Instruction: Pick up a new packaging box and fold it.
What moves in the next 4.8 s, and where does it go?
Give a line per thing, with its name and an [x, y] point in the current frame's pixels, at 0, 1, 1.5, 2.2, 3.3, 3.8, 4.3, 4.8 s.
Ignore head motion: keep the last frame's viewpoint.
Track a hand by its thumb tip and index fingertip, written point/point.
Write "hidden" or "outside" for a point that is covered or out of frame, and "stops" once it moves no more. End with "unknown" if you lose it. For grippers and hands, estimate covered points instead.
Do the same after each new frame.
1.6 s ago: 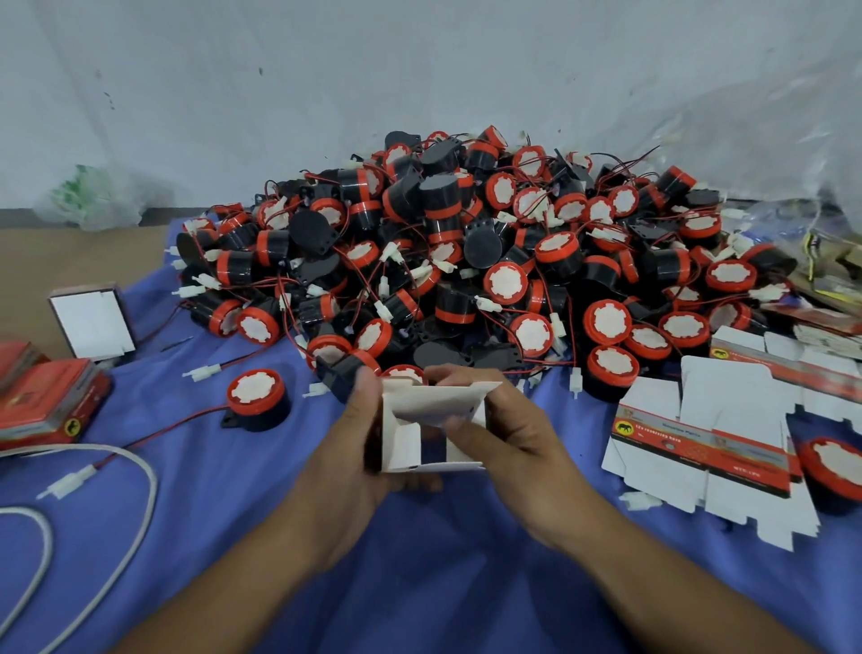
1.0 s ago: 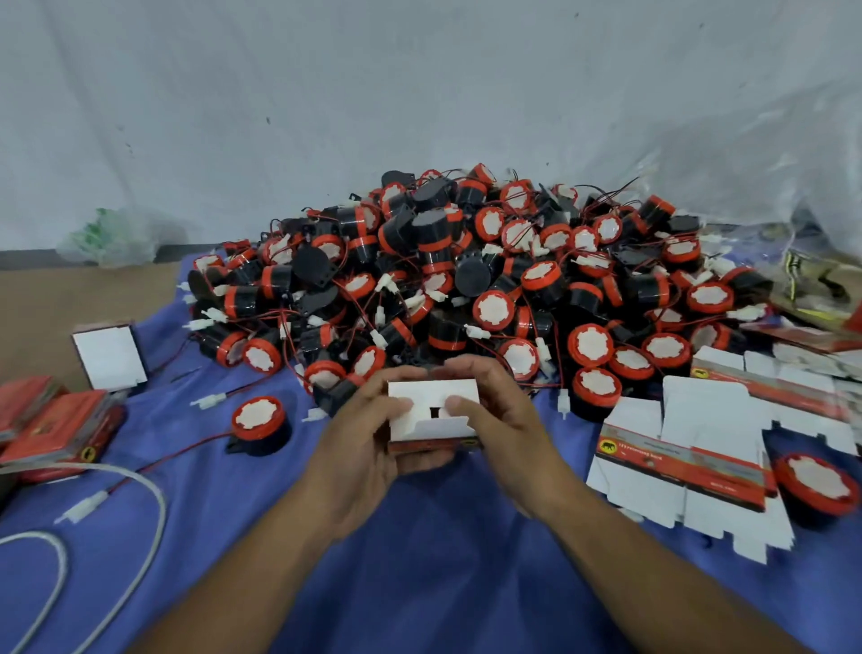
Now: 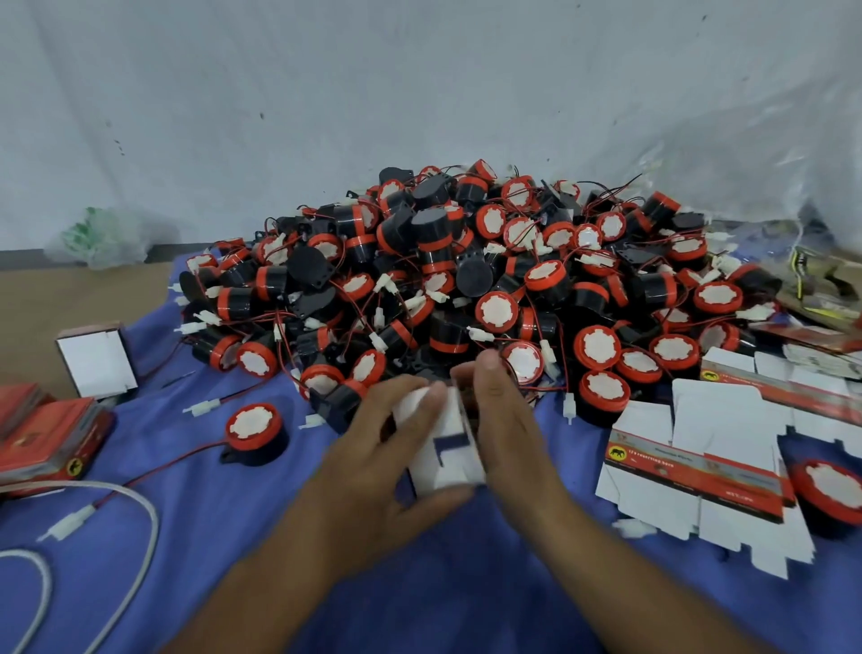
red and white packaging box: [442, 440] [440, 442] [440, 437] [433, 438] [433, 440] [433, 433] [467, 421] [452, 437]
left hand: [465, 473]/[438, 380] [468, 474]/[425, 384] [457, 469]/[426, 385] [464, 469]/[421, 378] [457, 472]/[430, 400] [465, 466]/[412, 376] [447, 504]/[448, 415] [435, 469]/[431, 415]
right hand: [470, 354]/[438, 386] [447, 430]/[447, 359] [435, 434]/[455, 348] [445, 427]/[449, 358] [448, 444]/[456, 355] [444, 415]/[441, 348] [446, 473]/[436, 385] [490, 480]/[464, 438]

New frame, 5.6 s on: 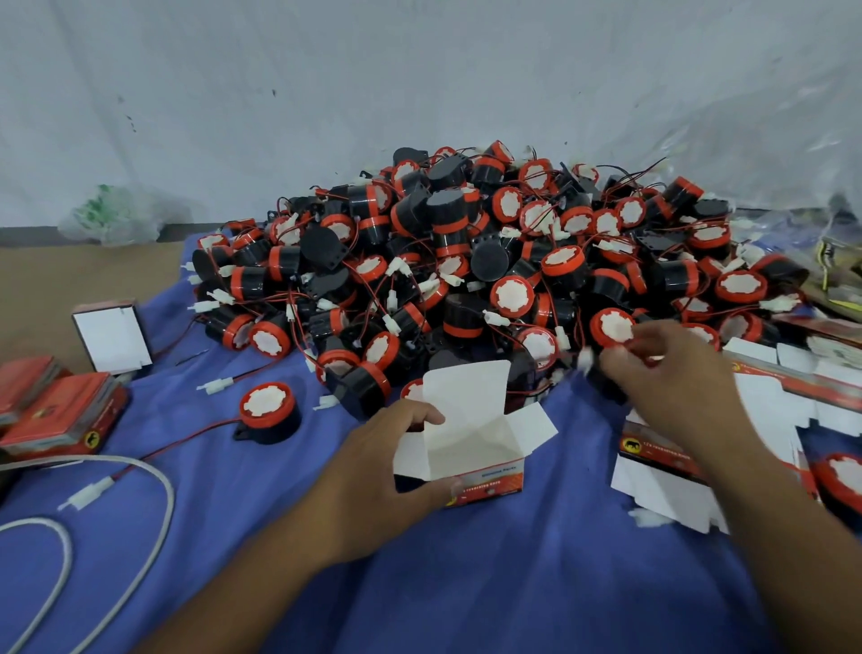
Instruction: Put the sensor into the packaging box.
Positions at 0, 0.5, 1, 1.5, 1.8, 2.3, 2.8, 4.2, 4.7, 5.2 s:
red and white packaging box: [471, 445] [468, 451] [460, 442] [500, 411] [460, 455] [459, 457] [456, 431] [472, 447] [472, 467] [467, 480]
round black and red sensor: [614, 372] [494, 431] [494, 439] [484, 450] [478, 456] [466, 473] hidden hidden hidden hidden
left hand: [461, 488]/[448, 425] [467, 482]/[455, 413] [464, 491]/[460, 420] [440, 472]/[449, 470] [467, 470]/[458, 444] [446, 451]/[451, 448] [431, 460]/[421, 412] [457, 466]/[444, 389] [469, 471]/[468, 414] [449, 462]/[460, 422]
right hand: [602, 350]/[624, 334] [507, 458]/[482, 408] [485, 452]/[472, 441] [420, 469]/[403, 437] [477, 404]/[453, 366] [476, 442]/[465, 446] [450, 489]/[439, 492] [474, 443]/[485, 384] [482, 469]/[457, 426] [478, 452]/[455, 434]

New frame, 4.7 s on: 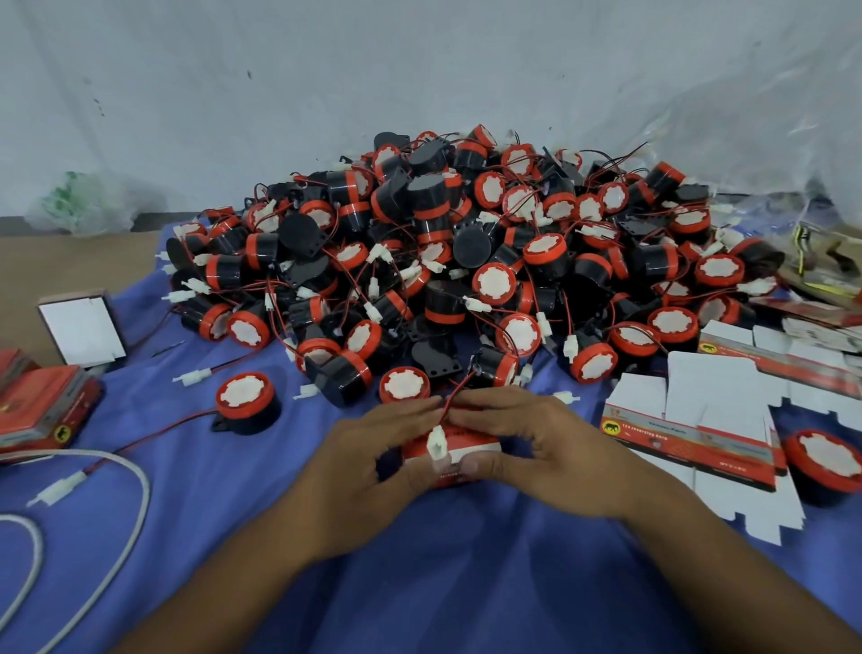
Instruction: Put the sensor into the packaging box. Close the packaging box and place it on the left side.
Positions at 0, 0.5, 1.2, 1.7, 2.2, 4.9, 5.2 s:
red and white packaging box: [451, 452] [446, 465] [448, 468] [455, 452] [432, 439] outside outside
red and white packaging box: [692, 440] [692, 440] [692, 440] [692, 440] [692, 440] [667, 399] [634, 380]
left hand: [449, 455]/[448, 399] [429, 447]/[441, 407] [430, 462]/[459, 419] [435, 452]/[456, 426] [432, 447]/[454, 425] [409, 421]/[415, 400] [425, 448]/[436, 416]
right hand: [461, 453]/[436, 411] [457, 436]/[434, 420] [460, 452]/[444, 415] [453, 431]/[437, 373] [468, 430]/[458, 427] [715, 307]/[715, 326] [702, 280]/[691, 301]

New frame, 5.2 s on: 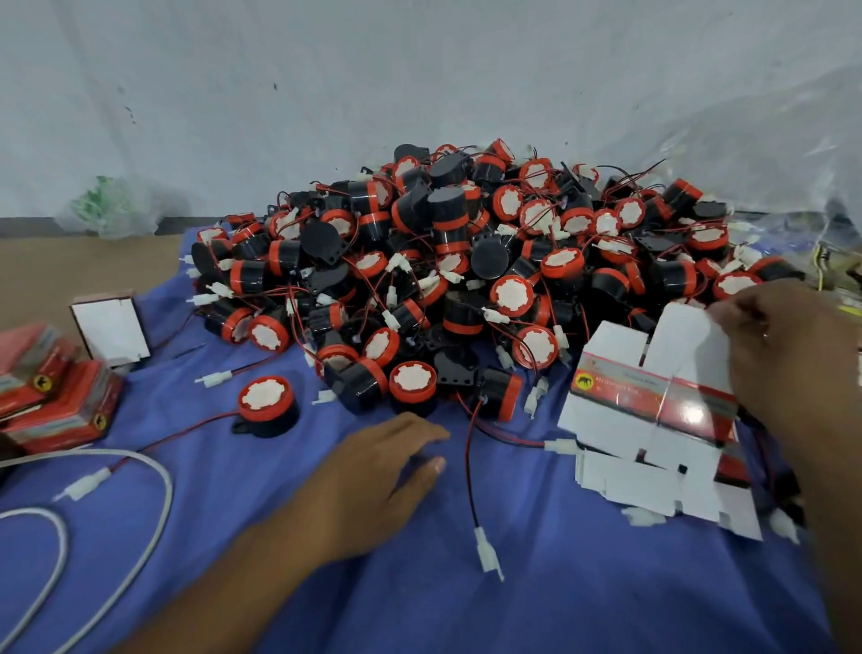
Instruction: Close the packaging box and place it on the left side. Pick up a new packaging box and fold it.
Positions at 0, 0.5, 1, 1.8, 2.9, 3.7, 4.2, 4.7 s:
red and white packaging box: [655, 396] [448, 384] [427, 365] [426, 400] [425, 456] [450, 430] [472, 397] [441, 412]
left hand: [444, 458]/[453, 425] [423, 396]/[432, 379] [419, 412]/[433, 359] [432, 416]/[418, 312] [402, 420]/[434, 383] [396, 381]/[434, 387] [495, 461]/[422, 343] [464, 444]/[424, 347]
right hand: [724, 298]/[711, 319] [535, 359]/[536, 344] [433, 420]/[438, 360] [490, 407]/[457, 375] [439, 452]/[412, 379] [485, 386]/[433, 396] [483, 375]/[482, 364] [476, 372]/[443, 406]

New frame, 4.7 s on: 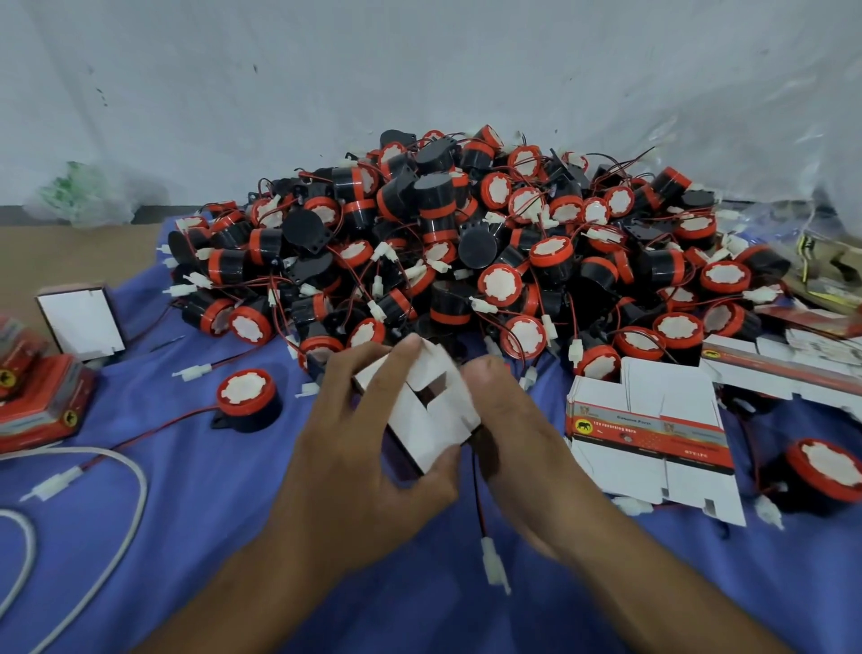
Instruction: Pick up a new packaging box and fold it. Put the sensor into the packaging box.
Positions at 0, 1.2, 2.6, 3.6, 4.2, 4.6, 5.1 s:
red and white packaging box: [422, 405] [431, 420] [436, 458] [388, 414] [427, 459] [442, 473] [442, 473]
round black and red sensor: hidden hidden [508, 384] [571, 329] [584, 336] [541, 389] [553, 373]
left hand: [450, 436]/[408, 337] [463, 453]/[405, 340] [410, 506]/[386, 505] [375, 468]/[366, 393] [411, 509]/[405, 435] [512, 380]/[508, 341] [407, 285]/[408, 269]
right hand: [462, 363]/[428, 398] [425, 409]/[419, 351] [500, 392]/[512, 360] [582, 296]/[557, 346] [586, 304]/[567, 360] [546, 346]/[511, 378] [567, 340]/[536, 356]

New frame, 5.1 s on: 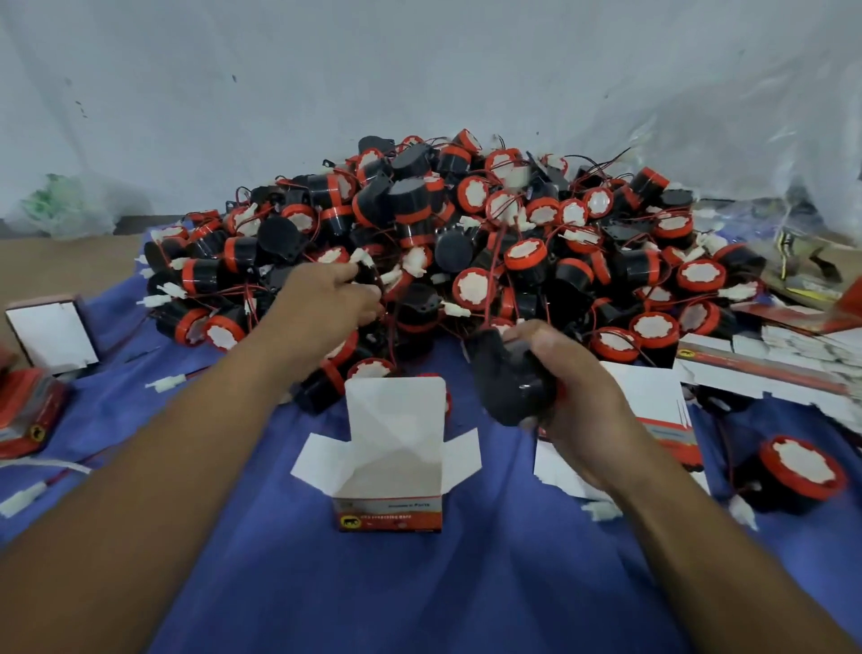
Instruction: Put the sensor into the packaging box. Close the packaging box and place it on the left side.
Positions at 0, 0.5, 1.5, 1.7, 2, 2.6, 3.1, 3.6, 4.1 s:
red and white packaging box: [391, 469] [391, 469] [359, 453] [356, 439] [349, 433] [383, 421] [391, 451] [387, 461] [401, 468]
round black and red sensor: [513, 378] [422, 441] [375, 457] hidden hidden hidden [415, 445] hidden hidden
left hand: [376, 291]/[379, 275] [312, 441]/[341, 423] [373, 447]/[356, 416] [365, 437]/[349, 409] [354, 453]/[348, 389] [385, 459]/[364, 374] [380, 452]/[357, 450] [387, 467]/[399, 410] [395, 487]/[397, 426]
right hand: [524, 344]/[497, 360] [383, 465]/[413, 428] [381, 428]/[392, 430] [364, 458]/[373, 467] [360, 465]/[359, 463] [394, 467]/[388, 464] [462, 381]/[447, 399] [414, 443]/[400, 416] [408, 476]/[395, 418]

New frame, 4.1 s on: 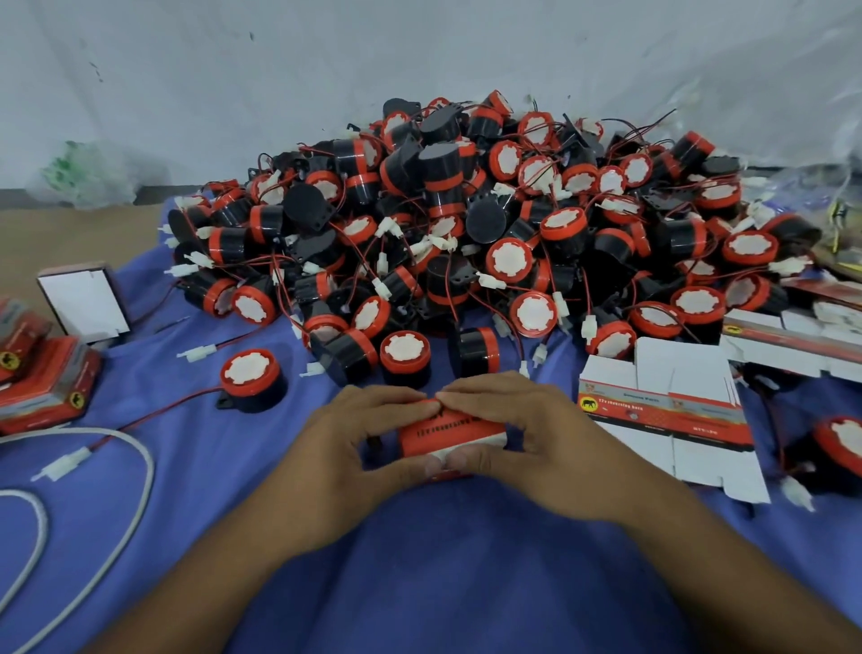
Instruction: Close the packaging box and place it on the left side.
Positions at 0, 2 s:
red and white packaging box: [451, 440] [43, 311]
left hand: [438, 460]/[436, 399] [147, 328]/[122, 314]
right hand: [450, 449]/[433, 390] [627, 413]/[645, 368]

